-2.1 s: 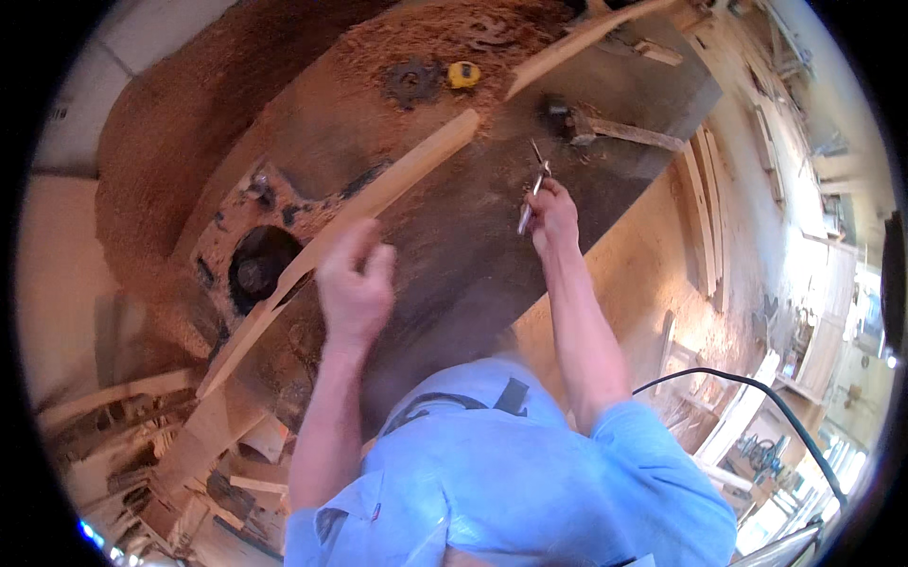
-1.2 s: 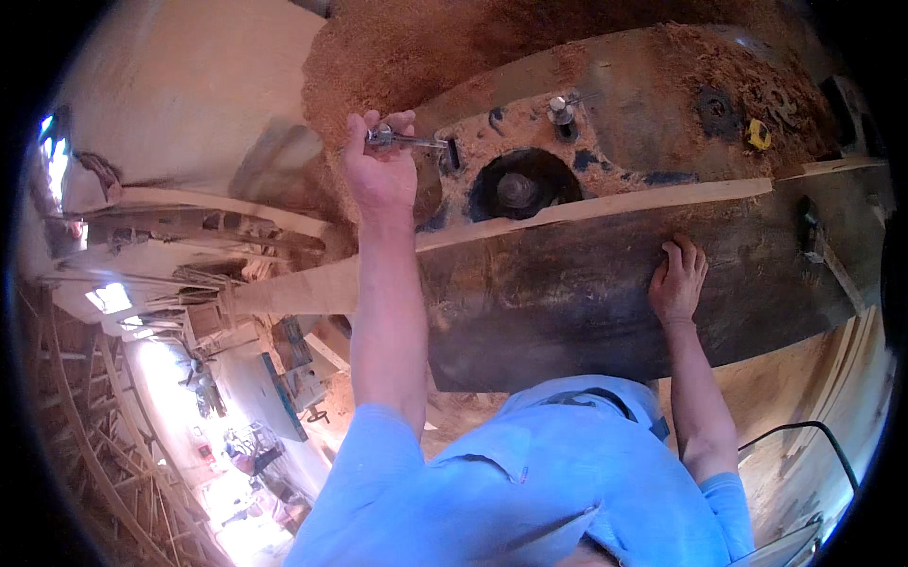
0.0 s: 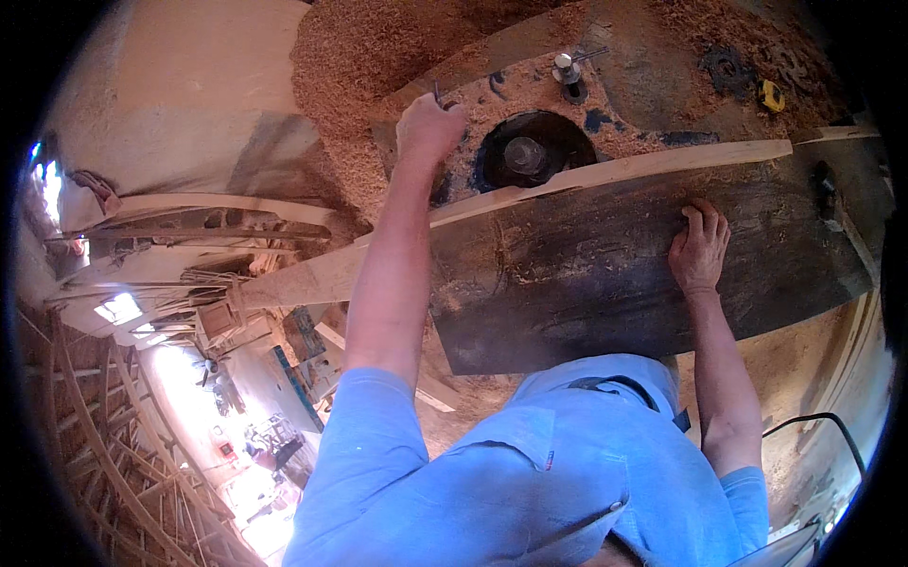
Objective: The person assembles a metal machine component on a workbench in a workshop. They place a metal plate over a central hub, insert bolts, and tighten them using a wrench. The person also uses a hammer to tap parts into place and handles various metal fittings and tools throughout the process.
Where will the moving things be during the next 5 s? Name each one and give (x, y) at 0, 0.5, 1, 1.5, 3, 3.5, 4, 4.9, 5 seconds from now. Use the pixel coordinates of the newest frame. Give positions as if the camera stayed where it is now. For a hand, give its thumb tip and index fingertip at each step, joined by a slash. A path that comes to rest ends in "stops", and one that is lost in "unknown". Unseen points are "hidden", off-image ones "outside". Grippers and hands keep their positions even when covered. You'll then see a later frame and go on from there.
steel clamp bolt with sliding handle: (438, 102) (453, 99) (462, 96) (460, 100) (441, 121) stops
metal fence plate with long wooden face: (542, 181) (542, 181) (542, 181) (542, 181) (542, 181) (572, 193) (563, 197) (553, 198) (551, 197)
left hand: (455, 107)/(439, 113) (460, 119)/(443, 114) (459, 120)/(444, 113) (460, 122)/(442, 116) (419, 161)/(418, 162) (443, 188)/(444, 195) (434, 177)/(432, 189) (427, 185)/(428, 195) (427, 187)/(428, 197)
right hand: (688, 234)/(688, 208) (690, 233)/(690, 207) (688, 231)/(688, 206) (688, 234)/(688, 207) (693, 224)/(693, 212) (666, 122)/(674, 124) (668, 128)/(680, 140) (661, 127)/(672, 137) (656, 123)/(668, 131)

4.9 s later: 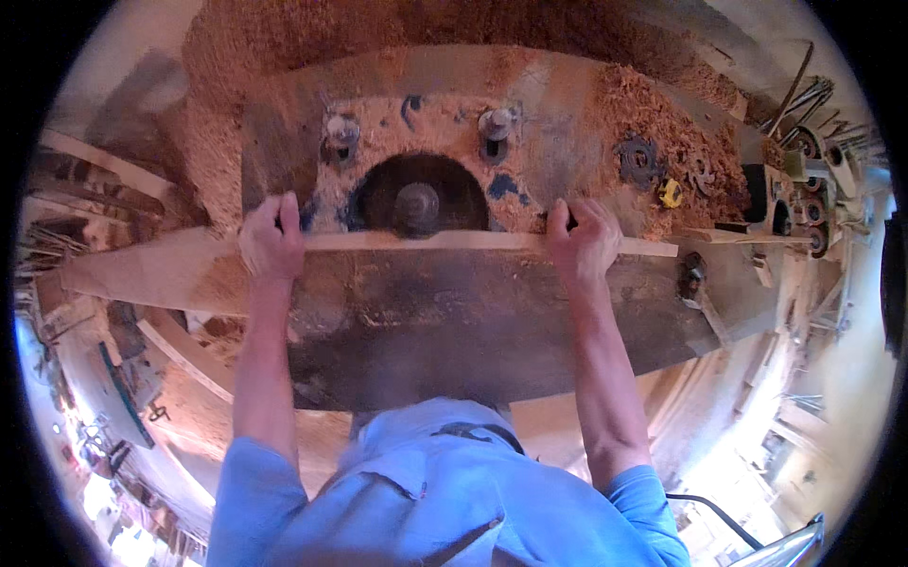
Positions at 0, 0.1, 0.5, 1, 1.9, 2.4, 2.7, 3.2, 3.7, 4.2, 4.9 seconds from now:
steel clamp bolt with sliding handle: (495, 125) (495, 125) (495, 125) (499, 123) (505, 119) (519, 115) (525, 113) (495, 119) (500, 121) (505, 123) (494, 123)
metal fence plate with long wooden face: (418, 235) (420, 233) (425, 236) (431, 234) (441, 230) (433, 225) (436, 228) (436, 226) (436, 227) (437, 226) (418, 222)
left hand: (292, 198)/(289, 209) (292, 199)/(288, 210) (293, 198)/(291, 203) (257, 199)/(248, 190) (266, 196)/(263, 192) (263, 200)/(262, 196) (267, 198)/(266, 195) (265, 198)/(263, 192) (262, 198)/(260, 193) (266, 198)/(265, 193) (272, 174)/(269, 181)
right hand: (564, 202)/(570, 213) (561, 197)/(568, 207) (565, 181)/(570, 184) (473, 147)/(458, 134) (537, 161)/(505, 145) (468, 111)/(461, 98) (548, 90)/(548, 87) (501, 90)/(497, 83) (470, 112)/(474, 106) (518, 142)/(533, 121) (594, 197)/(600, 202)

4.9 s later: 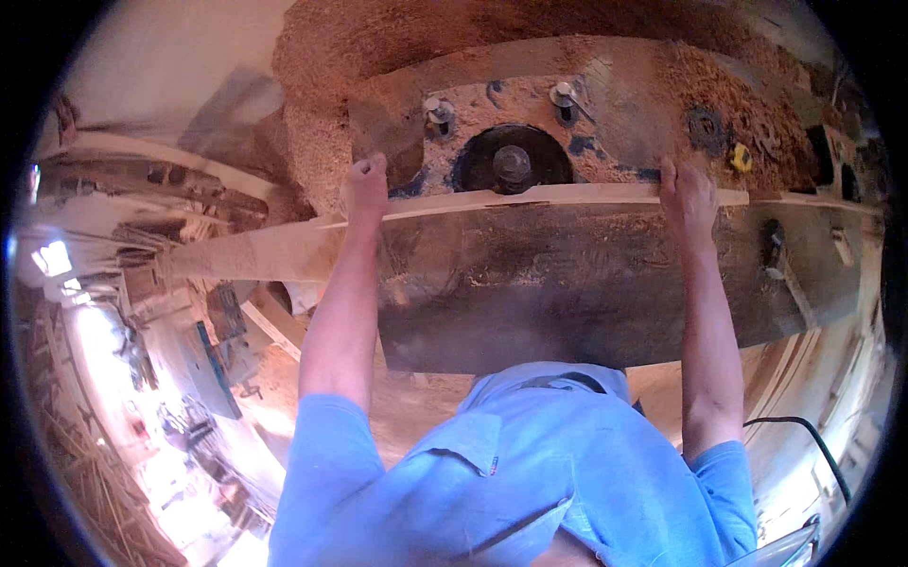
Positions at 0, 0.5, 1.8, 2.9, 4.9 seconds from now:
metal fence plate with long wooden face: (515, 193) (513, 196) (529, 208) (527, 217) (515, 204)
left hand: (383, 157)/(380, 165) (451, 115)/(451, 104) (459, 96)/(442, 104) (458, 110)/(455, 107) (433, 132)/(452, 126)

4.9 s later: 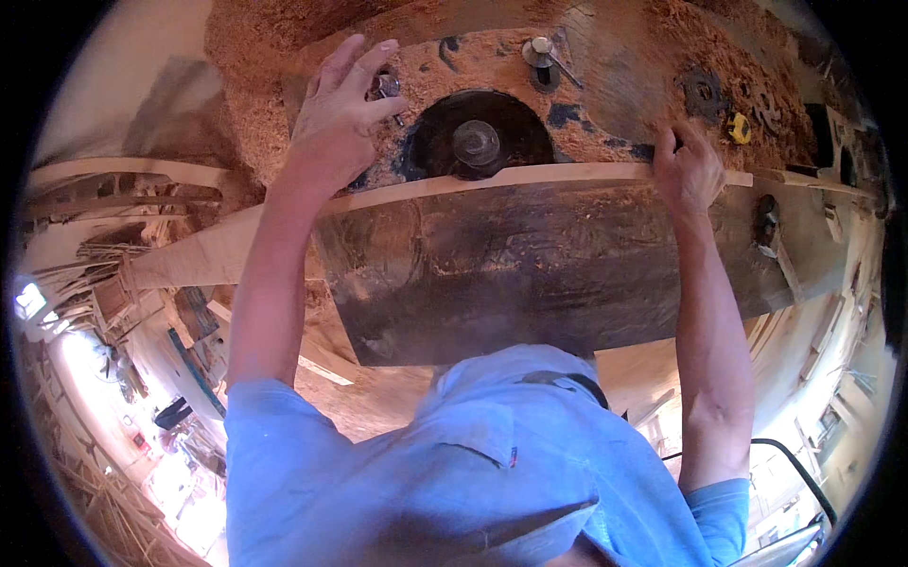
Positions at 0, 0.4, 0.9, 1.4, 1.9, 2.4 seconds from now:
left hand: (373, 106)/(395, 95) (348, 158)/(344, 154) (349, 138)/(347, 146) (413, 127)/(383, 105) (360, 116)/(351, 98) (361, 75)/(322, 86)
right hand: (667, 129)/(670, 130) (668, 129)/(673, 130) (666, 124)/(671, 133) (670, 135)/(675, 150) stops

